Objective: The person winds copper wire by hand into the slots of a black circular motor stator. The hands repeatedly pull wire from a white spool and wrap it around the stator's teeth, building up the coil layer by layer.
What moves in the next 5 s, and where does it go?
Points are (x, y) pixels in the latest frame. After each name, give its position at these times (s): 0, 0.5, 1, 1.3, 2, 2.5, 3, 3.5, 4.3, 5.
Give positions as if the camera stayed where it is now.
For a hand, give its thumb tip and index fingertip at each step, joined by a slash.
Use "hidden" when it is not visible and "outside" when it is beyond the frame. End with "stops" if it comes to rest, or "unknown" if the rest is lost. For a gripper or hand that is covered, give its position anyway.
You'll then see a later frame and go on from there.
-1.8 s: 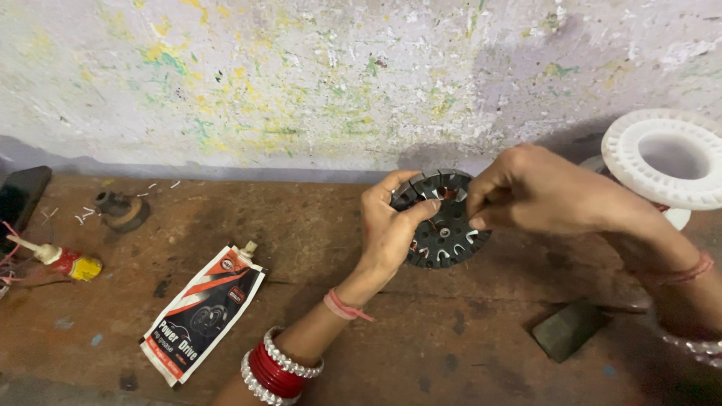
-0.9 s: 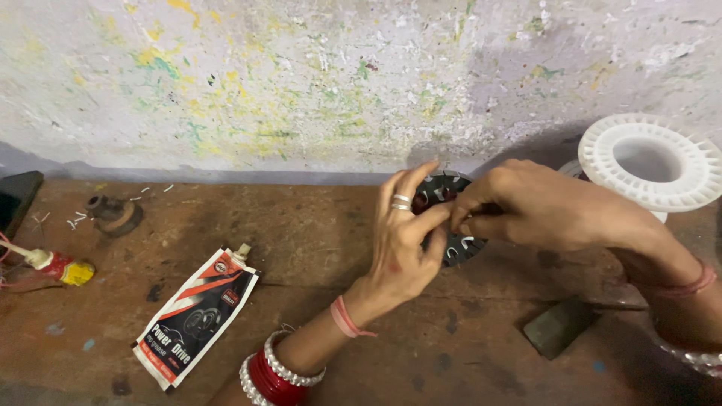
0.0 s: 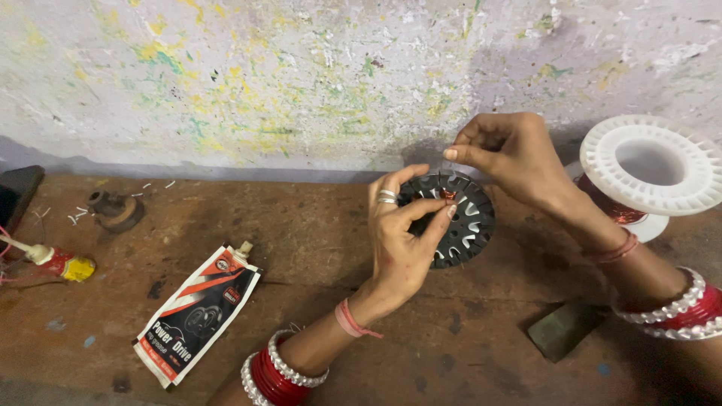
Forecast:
strand of copper wire: (450, 171) (442, 176) (445, 178) (453, 176) (453, 177) (471, 174) (483, 177) (476, 211) (465, 211) hidden
left hand: (451, 211)/(448, 203) (451, 210)/(445, 205) (441, 204)/(409, 172) (444, 206)/(428, 177) (440, 217)/(429, 181) (443, 220)/(434, 180) (439, 220)/(433, 187) (440, 219)/(433, 186) (443, 214)/(436, 184) (464, 235)/(460, 221)
right hand: (453, 156)/(459, 153) (449, 161)/(454, 161) (455, 180)/(452, 181) (452, 189)/(454, 188) (448, 186)/(459, 192) (479, 167)/(482, 161) (497, 177)/(504, 182) (500, 221)/(485, 215) (472, 221)/(464, 220) (499, 177)/(483, 170)

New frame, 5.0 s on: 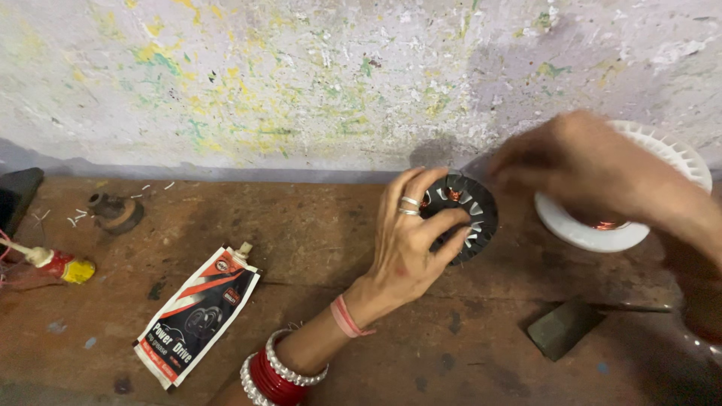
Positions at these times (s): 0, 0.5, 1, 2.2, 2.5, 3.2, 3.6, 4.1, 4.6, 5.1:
white spool of copper wire: (623, 186) (623, 204) (654, 205) (689, 203) stops
strand of copper wire: hidden hidden hidden (446, 174) (448, 174) (447, 177) (450, 175) (455, 172) (463, 175) (487, 171)
left hand: (464, 235)/(460, 222) (463, 236)/(452, 225) (462, 228)/(449, 222) (448, 211)/(436, 212) (450, 211)/(437, 212) (442, 213)/(447, 196) (443, 211)/(419, 168) (442, 218)/(431, 176) (441, 219)/(433, 178) (442, 219)/(435, 180)
right hand: (499, 177)/(483, 170) (568, 173)/(610, 110) (600, 166)/(657, 123) (454, 160)/(459, 161) (454, 160)/(459, 160) (451, 186)/(448, 185) (448, 188)/(450, 190) (454, 182)/(464, 188) (462, 188)/(460, 186) (509, 163)/(504, 162)

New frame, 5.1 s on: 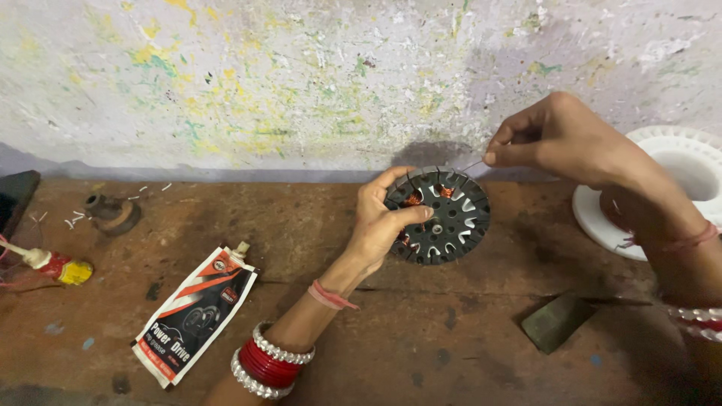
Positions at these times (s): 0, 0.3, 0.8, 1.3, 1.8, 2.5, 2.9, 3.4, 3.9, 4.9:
strand of copper wire: (473, 166) (475, 168) (470, 182) (467, 205) (455, 215) (455, 210) (459, 212) (453, 174) (428, 173) (436, 173)
left hand: (431, 214)/(424, 176) (430, 213)/(424, 178) (429, 213)/(422, 176) (431, 212)/(421, 175) (432, 215)/(423, 177) (433, 210)/(413, 169) (459, 230)/(451, 213) (441, 210)/(435, 202) (438, 205)/(427, 204) (428, 200)/(403, 179)
right hand: (494, 158)/(490, 157) (491, 163)/(495, 163) (479, 182)/(480, 180) (477, 214)/(470, 206) (463, 227)/(455, 225) (467, 221)/(456, 213) (481, 218)/(466, 210) (462, 158)/(466, 161) (434, 159)/(438, 159) (440, 183)/(435, 183)

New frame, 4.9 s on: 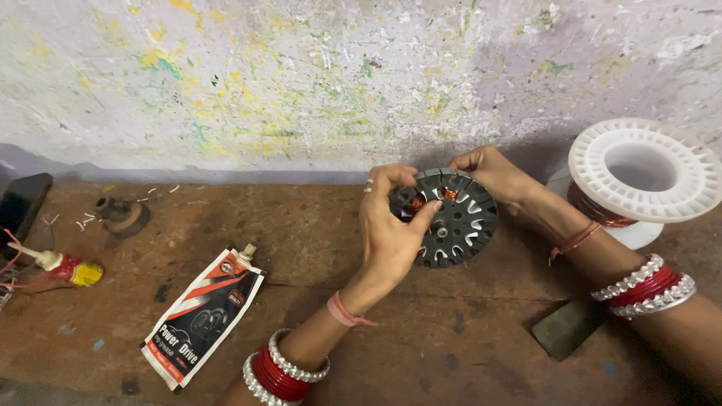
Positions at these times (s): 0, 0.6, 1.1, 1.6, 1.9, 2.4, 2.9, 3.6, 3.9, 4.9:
white spool of copper wire: (637, 183) (637, 183) (637, 183) (637, 183) (637, 183) (637, 183) (637, 183) (637, 183) (637, 183) (618, 188)
strand of copper wire: (443, 174) (453, 170) (467, 174) (478, 169) (480, 176) (477, 183) (470, 198) (459, 218) (461, 215) hidden
left hand: (436, 202)/(411, 181) (430, 204)/(422, 170) (432, 207)/(423, 164) (434, 208)/(426, 179) (433, 208)/(427, 179) (433, 205)/(424, 176) (433, 204)/(423, 175) (432, 203)/(423, 173) (429, 220)/(455, 202) (461, 227)/(453, 220)
right hand: (448, 184)/(442, 184) (449, 182)/(444, 185) (470, 180)/(464, 177) (496, 164)/(496, 165) (490, 172)/(494, 173) (488, 181)/(487, 179) (477, 198)/(470, 193) (466, 229)/(459, 224) (488, 227)/(472, 220) (574, 153)/(620, 83)

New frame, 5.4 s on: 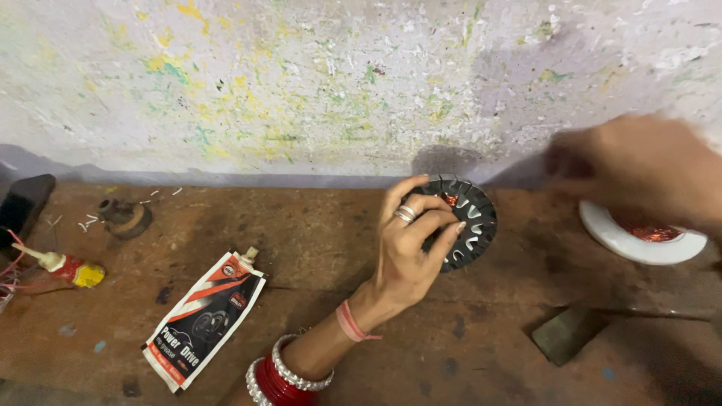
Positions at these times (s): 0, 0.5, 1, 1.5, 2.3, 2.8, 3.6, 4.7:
strand of copper wire: hidden (475, 193) (442, 172) (445, 181) (455, 179) (462, 179) (477, 208) (462, 221)
left hand: (458, 225)/(452, 219) (444, 211)/(432, 210) (441, 213)/(430, 216) (443, 216)/(431, 215) (434, 218)/(428, 185) (435, 218)/(428, 183) (436, 215)/(431, 186) (424, 223)/(454, 206)
right hand: (570, 188)/(573, 169) (492, 206)/(481, 194) (451, 158)/(454, 155) (451, 188)/(448, 186) (448, 191)/(456, 199) (455, 196)/(459, 196) (485, 213)/(478, 206) (484, 236)/(480, 232)

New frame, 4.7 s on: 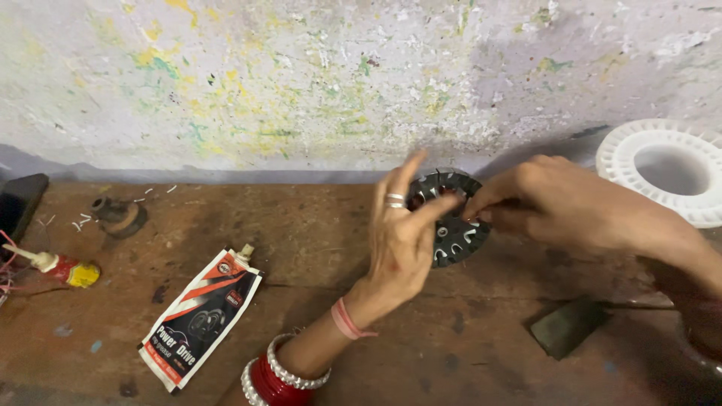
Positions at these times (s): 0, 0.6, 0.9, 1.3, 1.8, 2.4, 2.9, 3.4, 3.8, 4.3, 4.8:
white spool of copper wire: (662, 180) (636, 199) (665, 195) (691, 185) stops
strand of copper wire: (464, 212) (469, 208) (471, 206) (475, 204) (460, 169) (445, 177) (450, 176) (451, 182) (453, 182) (452, 181) (475, 178)
dark green flat scraper: (567, 327) (567, 327) (567, 327) (567, 327) (567, 327) (567, 327) (567, 327) (568, 336) (556, 331) (549, 327) (551, 323)
left hand: (424, 214)/(455, 196) (461, 223)/(456, 212) (457, 221)/(450, 211) (457, 213)/(448, 204) (449, 208)/(443, 202) (450, 209)/(441, 205) (444, 206)/(422, 191) (445, 220)/(436, 179) (443, 222)/(441, 187) (443, 218)/(438, 186) (440, 215)/(436, 184)
right hand: (485, 226)/(481, 223) (592, 148)/(659, 111) (638, 190)/(640, 109) (504, 220)/(485, 204) (471, 152)/(472, 149) (454, 168)/(450, 168) (448, 194)/(447, 194) (450, 195)/(455, 197) (451, 193)/(458, 192) (448, 189)/(456, 193) (483, 172)/(485, 179)

